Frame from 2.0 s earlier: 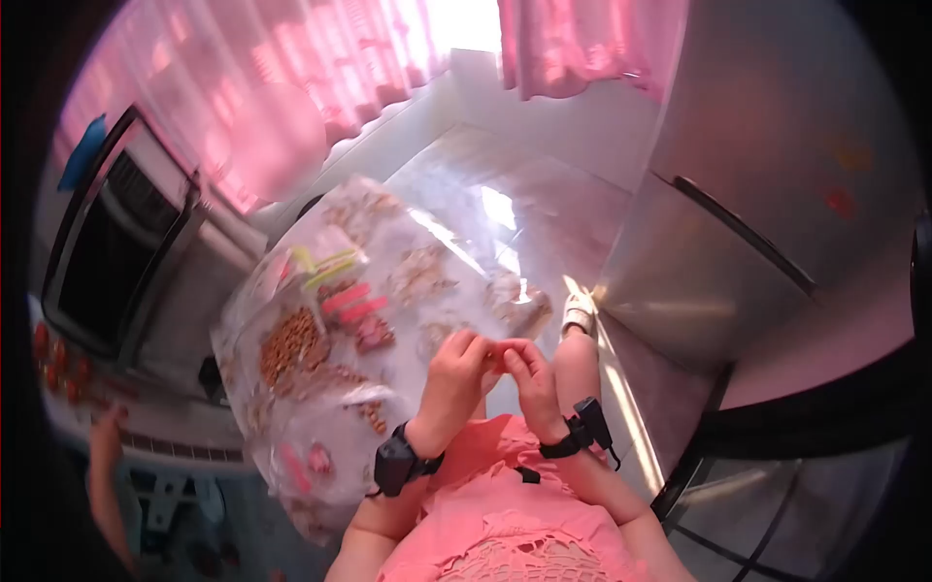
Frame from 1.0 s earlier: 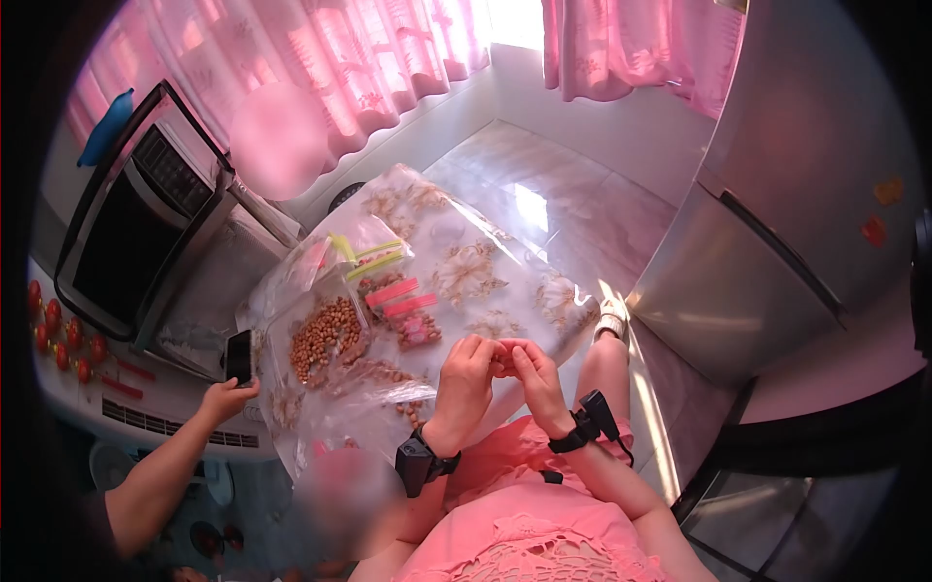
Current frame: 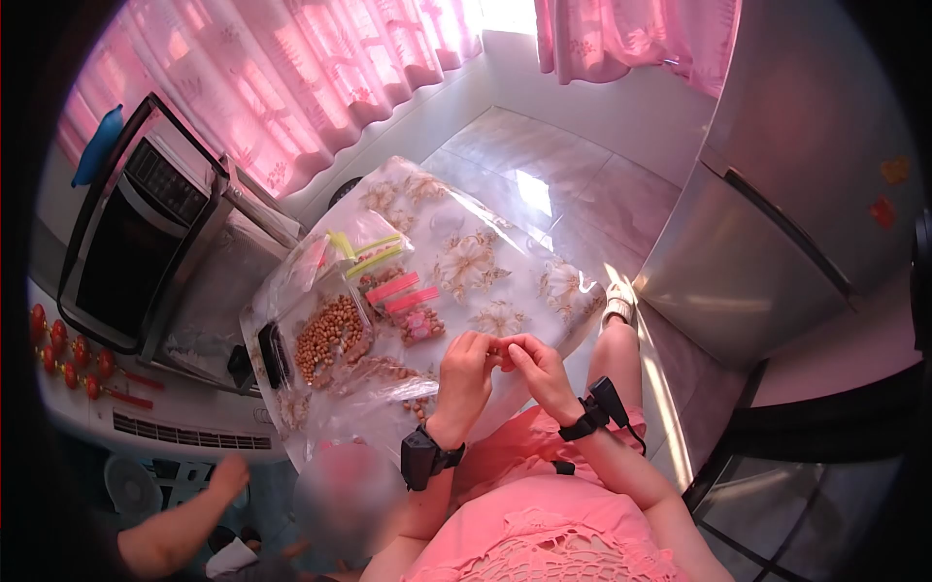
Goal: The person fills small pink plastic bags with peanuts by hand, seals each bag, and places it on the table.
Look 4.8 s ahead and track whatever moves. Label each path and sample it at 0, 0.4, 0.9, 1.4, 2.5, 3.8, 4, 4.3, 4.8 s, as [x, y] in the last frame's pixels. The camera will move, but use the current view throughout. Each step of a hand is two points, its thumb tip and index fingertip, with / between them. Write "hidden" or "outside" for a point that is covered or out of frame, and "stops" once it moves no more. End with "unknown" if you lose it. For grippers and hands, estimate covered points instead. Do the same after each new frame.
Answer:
left hand: [495, 355]/[495, 345] [491, 354]/[488, 339] [478, 356]/[476, 344] [447, 390]/[445, 379] [327, 462]/[320, 459] [432, 448]/[421, 437] [421, 453]/[414, 444] [320, 468]/[313, 464] [355, 451]/[344, 440]
right hand: [510, 348]/[498, 343] [500, 347]/[491, 342] [487, 350]/[483, 344] [487, 352]/[484, 342] [488, 353]/[485, 344] [438, 439]/[421, 417] [429, 445]/[412, 423] [445, 387]/[439, 374] [455, 367]/[451, 356]

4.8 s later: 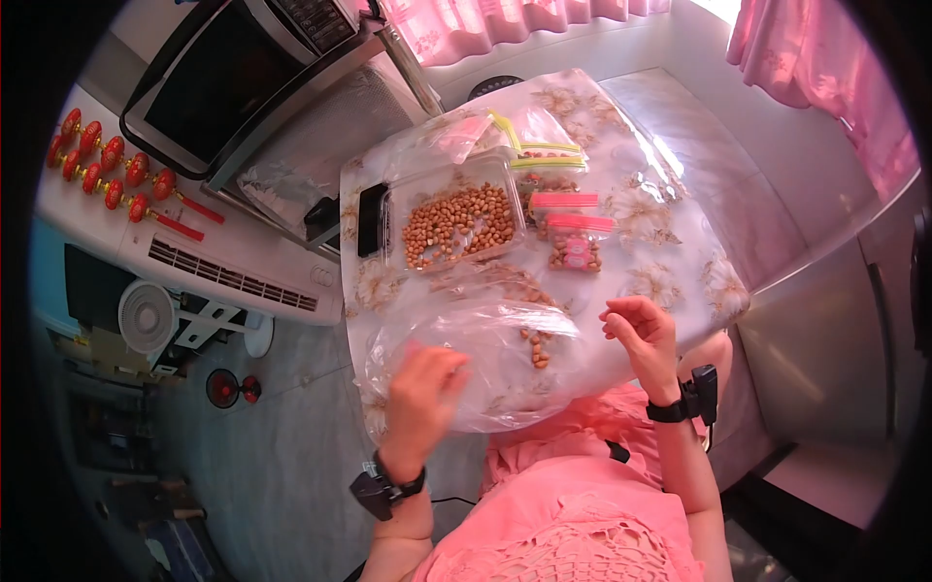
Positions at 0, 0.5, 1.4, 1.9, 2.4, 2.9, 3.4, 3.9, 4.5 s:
left hand: [460, 372]/[454, 356] [546, 362]/[539, 325] [531, 341]/[530, 333] [519, 348]/[522, 337] [406, 368]/[404, 358] [399, 374]/[397, 360] [399, 377]/[395, 363] [402, 380]/[399, 367] [395, 376]/[394, 365]
right hand: [609, 318]/[608, 304] [587, 340]/[591, 314] [591, 338]/[593, 317] stops

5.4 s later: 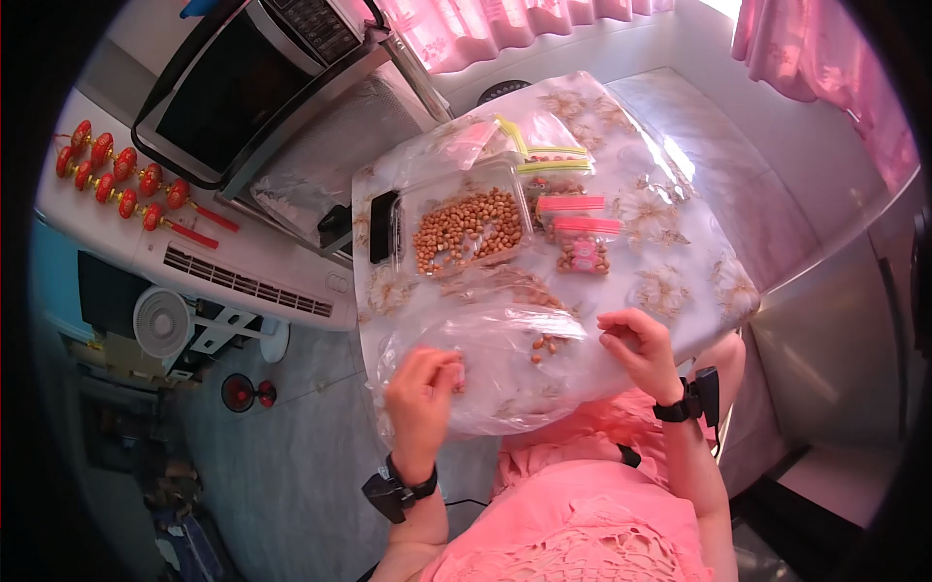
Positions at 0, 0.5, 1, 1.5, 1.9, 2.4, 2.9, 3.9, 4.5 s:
left hand: [456, 366]/[451, 354] [550, 357]/[540, 338] [556, 353]/[551, 341] [547, 356]/[543, 341] [544, 355]/[544, 345] [539, 356]/[541, 347] [538, 366]/[535, 352] [410, 377]/[404, 369] [421, 385]/[425, 373]
right hand: [605, 340]/[603, 321] [606, 339]/[603, 320] [607, 339]/[604, 320] [607, 339]/[604, 322] [604, 340]/[602, 323] [605, 341]/[603, 323] [584, 358]/[580, 342] [541, 395]/[532, 382] [547, 373]/[538, 360]

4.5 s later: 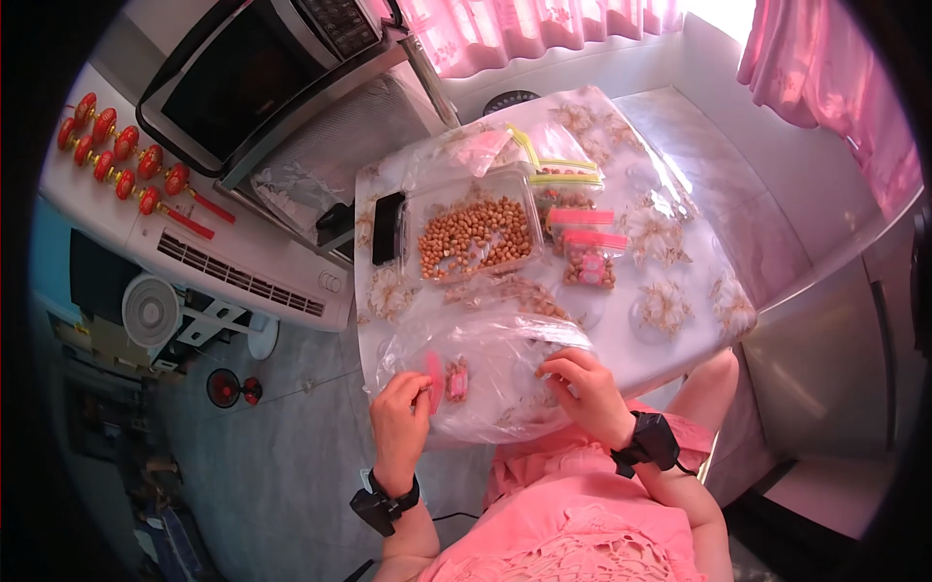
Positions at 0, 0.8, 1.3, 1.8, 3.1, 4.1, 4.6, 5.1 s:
small pink zip bag of peanuts: [449, 381] [478, 389] [489, 387] [490, 388] [507, 394] [549, 394] [548, 380] [547, 384]
left hand: [424, 391]/[430, 380] [485, 406]/[478, 383] [492, 405]/[486, 380] [494, 405]/[487, 380] [510, 416]/[499, 387] [536, 392]/[530, 389] [548, 409]/[534, 360] [542, 400]/[529, 360]
right hand: [552, 383]/[545, 370] [542, 386]/[539, 376] [539, 395]/[535, 380] [537, 389]/[541, 380] [534, 397]/[523, 360] [544, 411]/[536, 381] [545, 403]/[544, 380] [553, 402]/[552, 375]

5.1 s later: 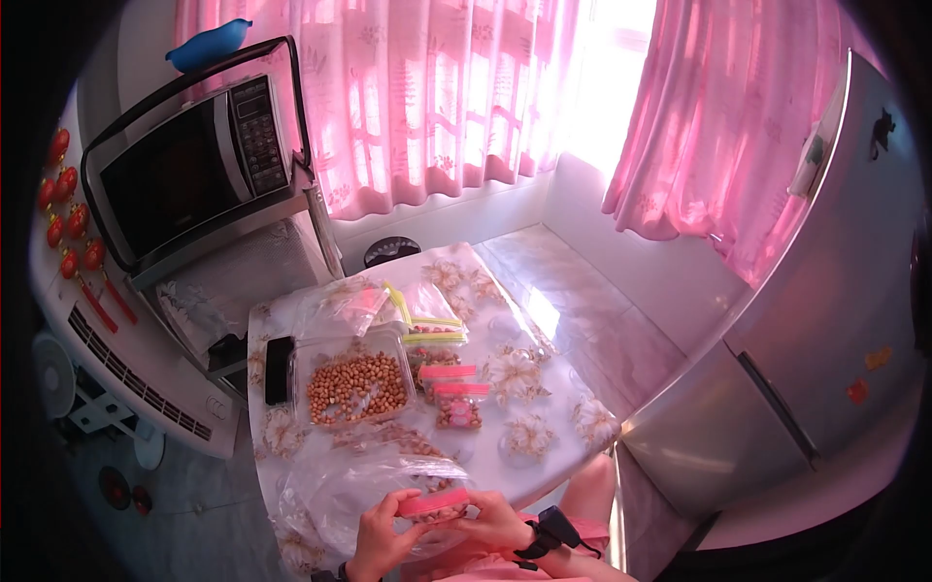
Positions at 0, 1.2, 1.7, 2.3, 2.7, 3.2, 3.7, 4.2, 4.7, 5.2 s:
left hand: [434, 520]/[416, 490] [422, 505]/[419, 503] [417, 490]/[420, 494] [433, 498]/[432, 493] [432, 502]/[432, 499] [440, 501]/[436, 502] [434, 497]/[437, 494] [448, 515]/[434, 489] [431, 507]/[430, 491] [412, 512]/[423, 497]
right hand: [444, 521]/[438, 500] [444, 501]/[440, 489] [459, 483]/[450, 483] [448, 497]/[449, 489] [446, 501]/[447, 495] [451, 498]/[450, 495] [458, 496]/[452, 492] [450, 506]/[448, 484] [451, 509]/[450, 489] [452, 516]/[449, 500]

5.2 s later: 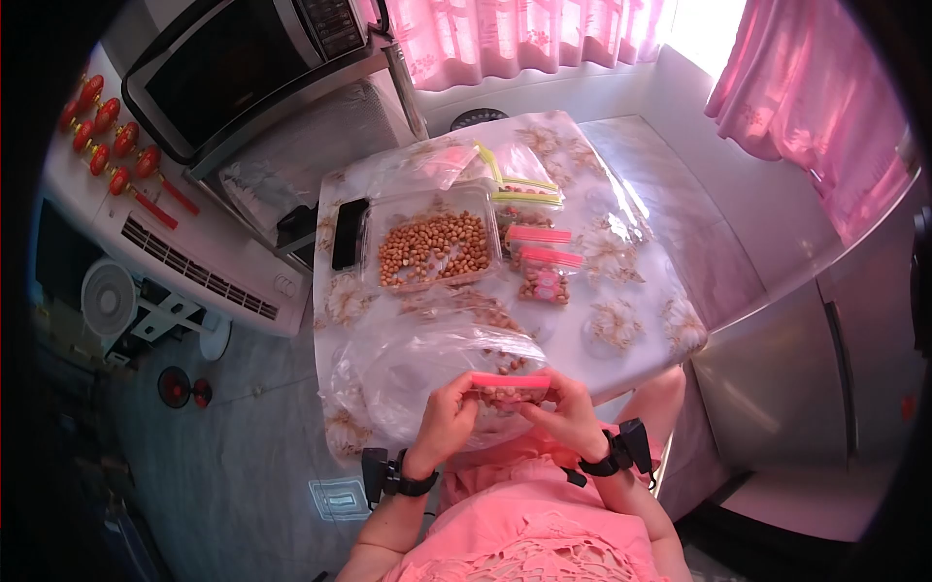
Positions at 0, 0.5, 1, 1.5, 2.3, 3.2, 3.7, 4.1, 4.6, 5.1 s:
small pink zip bag of peanuts: [510, 390] [505, 399] [502, 414] [504, 411] [521, 399] stops
handful of peanuts: hidden hidden hidden [492, 357] [454, 373] [458, 371] [459, 367] [457, 369] [434, 376] [437, 385]
left hand: [475, 395]/[490, 379] [467, 352]/[482, 330] [475, 356]/[481, 344] [502, 372]/[491, 352] [460, 383]/[457, 363] [471, 382]/[465, 363] [465, 374]/[461, 367] [462, 373]/[460, 366] [441, 385]/[437, 370] [447, 388]/[445, 374]
right hand: [518, 405]/[518, 385] [517, 413]/[516, 393] [519, 422]/[512, 404] [520, 421]/[514, 404] [529, 408]/[527, 392] [528, 407]/[522, 382] [524, 404]/[523, 383] stops

